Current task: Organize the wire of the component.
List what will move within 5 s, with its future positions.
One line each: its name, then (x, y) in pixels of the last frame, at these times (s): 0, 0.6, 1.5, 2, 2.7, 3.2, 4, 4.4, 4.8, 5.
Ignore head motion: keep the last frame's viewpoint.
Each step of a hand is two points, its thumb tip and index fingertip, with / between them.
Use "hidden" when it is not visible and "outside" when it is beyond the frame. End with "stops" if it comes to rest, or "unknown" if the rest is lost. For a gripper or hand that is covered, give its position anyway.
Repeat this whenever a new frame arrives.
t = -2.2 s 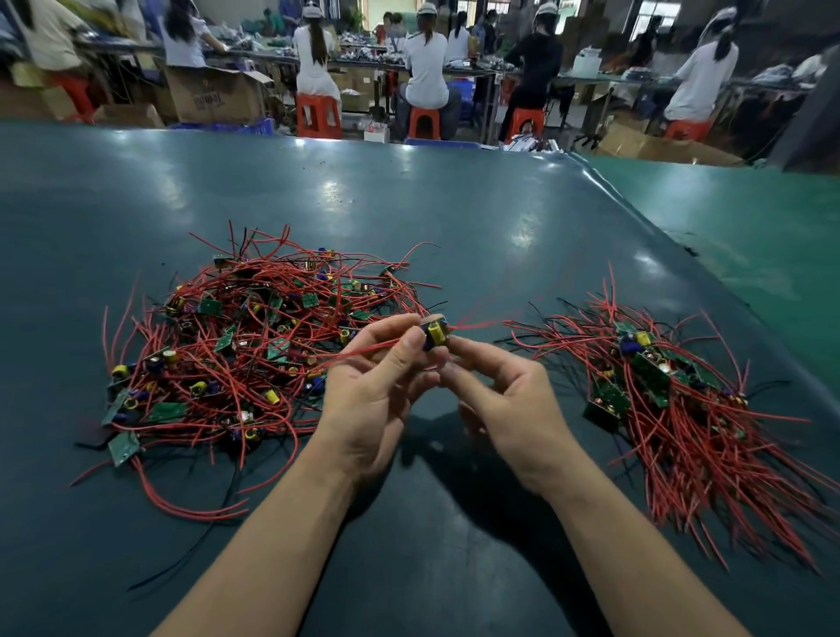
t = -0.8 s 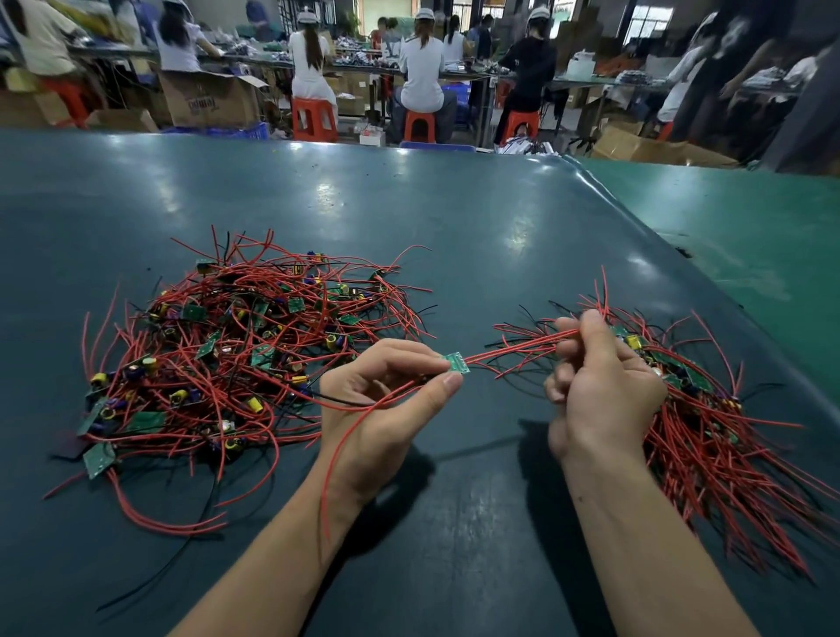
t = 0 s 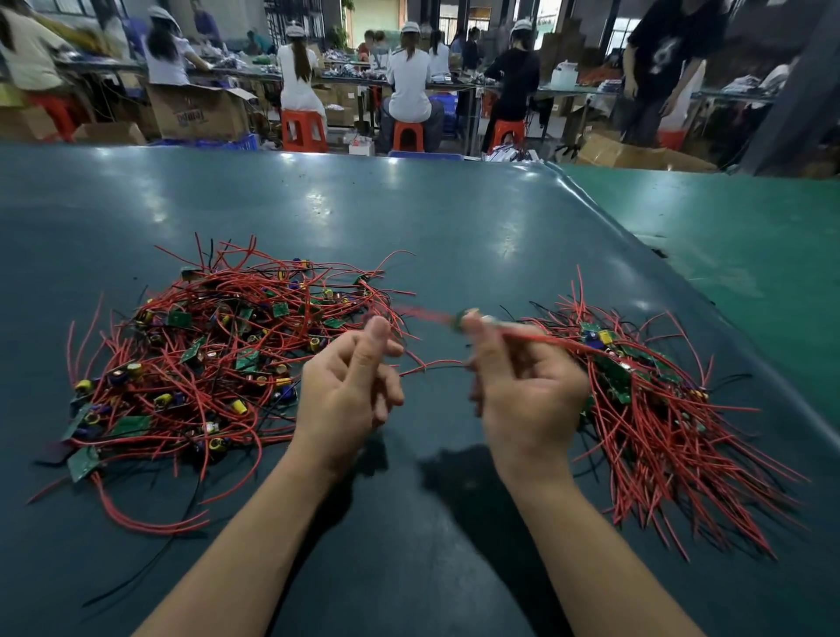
small circuit board with red and black wires: hidden hidden (398, 336) (427, 343) (407, 346) (422, 357) (432, 370) (424, 360) (369, 333) (410, 348)
left hand: (385, 320)/(396, 356) (343, 372)/(336, 355) (403, 347)/(394, 330) (415, 355)/(421, 335) (398, 344)/(396, 326) (414, 354)/(395, 358) (425, 364)/(404, 368) (416, 355)/(388, 358) (365, 335)/(348, 329) (406, 347)/(386, 334)
right hand: (477, 318)/(477, 337) (523, 338)/(505, 345) (436, 322)/(397, 355) (450, 333)/(445, 338) (437, 331)/(431, 343) (451, 331)/(444, 346) (486, 324)/(474, 341) (519, 317)/(504, 331) (544, 312)/(523, 323) (454, 330)/(439, 343)

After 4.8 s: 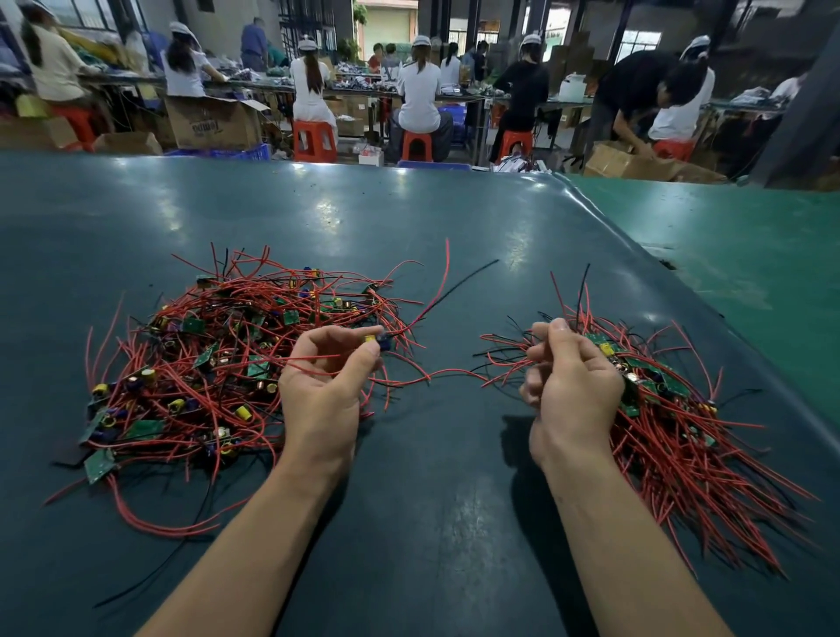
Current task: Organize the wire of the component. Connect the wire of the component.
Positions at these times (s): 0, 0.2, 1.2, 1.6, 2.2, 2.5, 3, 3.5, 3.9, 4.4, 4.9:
small circuit board with red and black wires: (378, 341) (418, 357) (430, 421) (427, 437) (424, 456) (422, 407) (417, 397) (421, 387) (410, 370) (373, 347) (412, 351)
left hand: (374, 344)/(358, 338) (414, 356)/(394, 343) (444, 377)/(451, 416) (458, 393)/(445, 442) (463, 409)/(439, 459) (433, 359)/(447, 396) (415, 351)/(443, 382) (412, 354)/(437, 344) (397, 343)/(422, 344) (363, 333)/(365, 331) (413, 358)/(401, 341)
right hand: (552, 323)/(530, 333) (461, 339)/(447, 353) (429, 356)/(411, 376) (452, 355)/(450, 361) (553, 328)/(547, 338) (454, 338)/(443, 370) (422, 367)/(415, 367) (426, 359)/(430, 397) (430, 357)/(426, 378) (486, 335)/(477, 348) (436, 355)/(433, 369)

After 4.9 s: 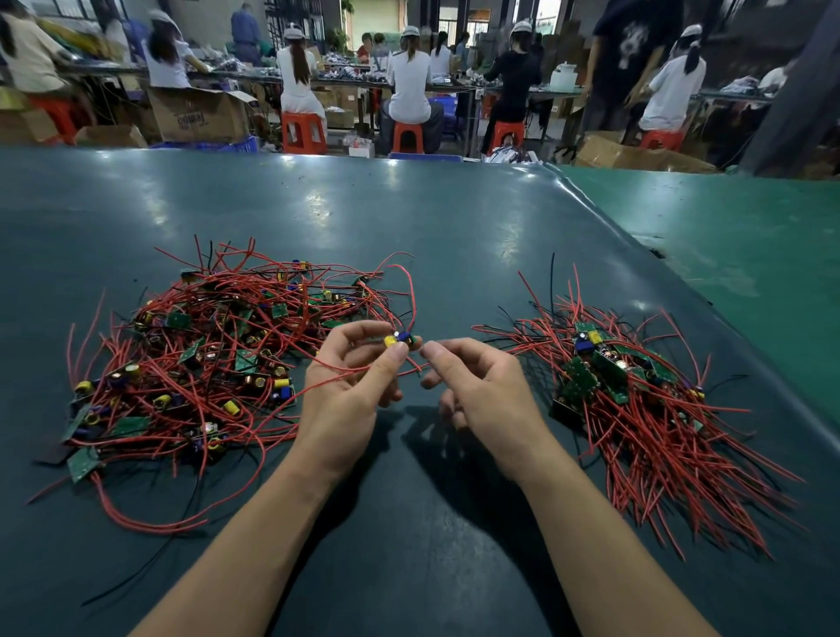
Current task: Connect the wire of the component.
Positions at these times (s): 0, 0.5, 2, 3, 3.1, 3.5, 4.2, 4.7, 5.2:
small circuit board with red and black wires: (402, 341) (409, 357) (401, 360) (394, 360) (449, 316) hidden hidden hidden hidden
small circuit board with red and black wires: hidden hidden hidden hidden hidden hidden hidden (371, 331) (430, 346)
left hand: (403, 349)/(391, 332) (398, 362)/(406, 339) (396, 334)/(407, 352) (382, 325)/(403, 384) (378, 322)/(404, 364) (327, 358)/(286, 334) (293, 356)/(269, 337) (372, 338)/(365, 310) (434, 358)/(417, 360)
right hand: (427, 346)/(424, 360) (406, 373)/(405, 346) (455, 328)/(440, 345) (403, 363)/(402, 352) (457, 321)/(448, 312) (556, 315)/(521, 333) (515, 321)/(487, 342) (469, 325)/(446, 351) (440, 335)/(438, 335)

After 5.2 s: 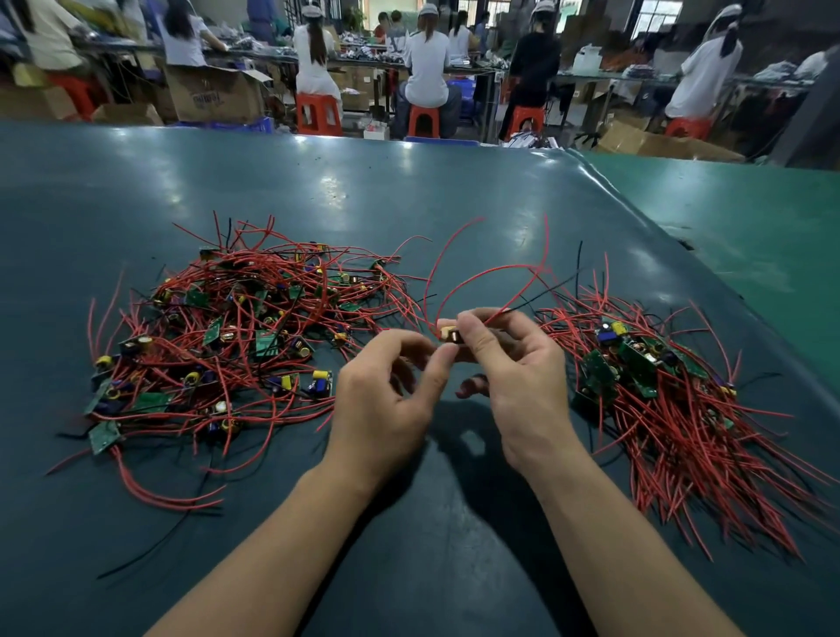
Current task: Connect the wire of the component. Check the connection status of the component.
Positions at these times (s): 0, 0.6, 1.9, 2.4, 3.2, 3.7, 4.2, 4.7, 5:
small circuit board with red and black wires: (450, 332) (449, 327) (417, 334) (379, 333) (448, 356) (445, 356) (441, 356) (437, 356) (456, 381)
left hand: (454, 344)/(435, 346) (395, 319)/(412, 321) (411, 330)/(423, 334) (376, 307)/(372, 322) (462, 371)/(436, 373) (460, 382)/(425, 397) (425, 350)/(381, 369) (433, 339)/(430, 345) (455, 365)/(467, 364)
right hand: (461, 321)/(459, 321) (486, 315)/(473, 312) (545, 301)/(523, 310) (552, 292)/(521, 316) (452, 331)/(434, 347) (535, 306)/(507, 325) (619, 292)/(572, 311) (445, 330)/(433, 343) (502, 306)/(488, 325)

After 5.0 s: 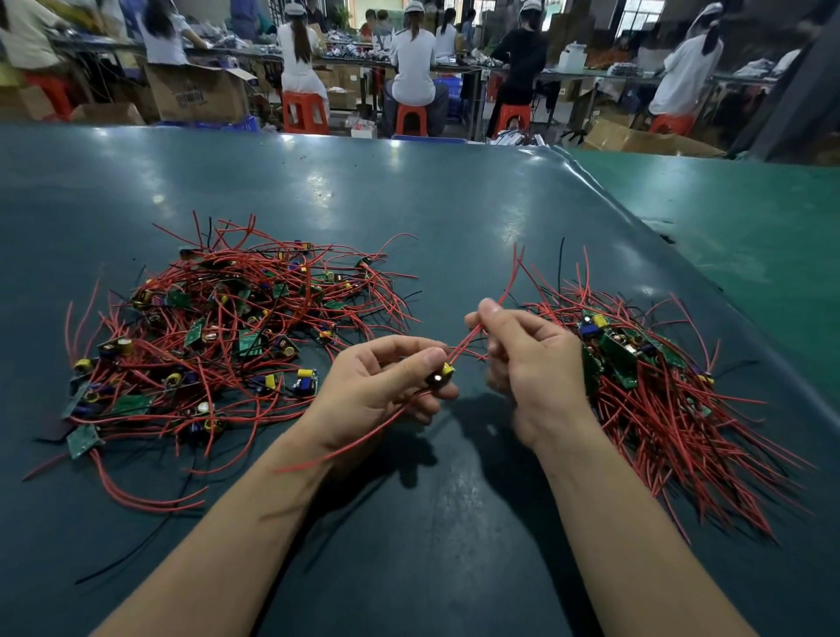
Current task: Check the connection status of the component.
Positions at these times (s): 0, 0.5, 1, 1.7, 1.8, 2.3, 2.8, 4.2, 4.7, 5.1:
small circuit board with red and black wires: (440, 376) (422, 385) (414, 323) (380, 326) (357, 308) (418, 322) hidden hidden hidden hidden
small circuit board with red and black wires: hidden hidden hidden hidden hidden hidden hidden (448, 328) (434, 331) (428, 328)
left hand: (438, 360)/(450, 359) (423, 371)/(458, 371) (411, 338)/(403, 313) (386, 324)/(375, 332) (363, 293)/(358, 323) (398, 306)/(407, 337) (317, 347)/(285, 333) (415, 332)/(408, 339) (422, 335)/(425, 324) (415, 330)/(410, 328)
right hand: (484, 301)/(471, 320) (544, 301)/(530, 302) (431, 321)/(412, 320) (559, 286)/(545, 287) (500, 301)/(498, 286) (415, 333)/(427, 319) (591, 303)/(546, 314) (443, 307)/(447, 318) (436, 315)/(413, 314) (445, 311)/(434, 306)

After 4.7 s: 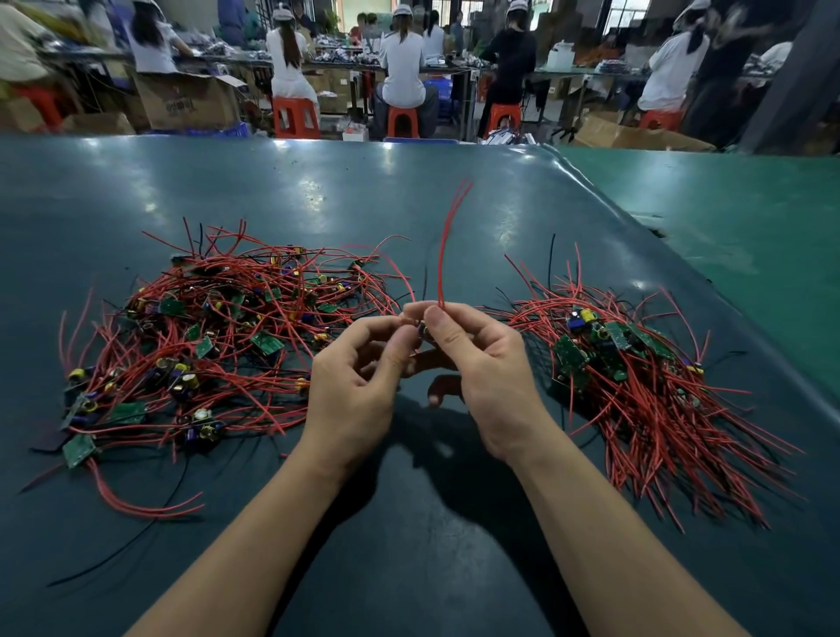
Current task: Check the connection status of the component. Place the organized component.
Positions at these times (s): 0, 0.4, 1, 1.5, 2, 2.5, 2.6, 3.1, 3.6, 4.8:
small circuit board with red and black wires: (427, 330) (421, 327) (412, 328) (424, 334) (408, 329) (424, 340) (428, 342) (438, 356) (441, 359) (422, 338)
left hand: (414, 334)/(417, 323) (407, 329)/(403, 328) (417, 332)/(402, 330) (431, 339)/(413, 341) (414, 334)/(395, 332) (432, 348)/(413, 344) (436, 352)/(416, 346) (447, 365)/(427, 362) (452, 369)/(432, 366) (428, 345)/(410, 344)
right hand: (428, 314)/(405, 314) (437, 310)/(425, 305) (459, 297)/(448, 312) (528, 288)/(512, 298) (475, 291)/(452, 316) (426, 324)/(431, 344) (428, 324)/(432, 341) (439, 326)/(434, 354) (453, 315)/(444, 342) (529, 286)/(515, 299)

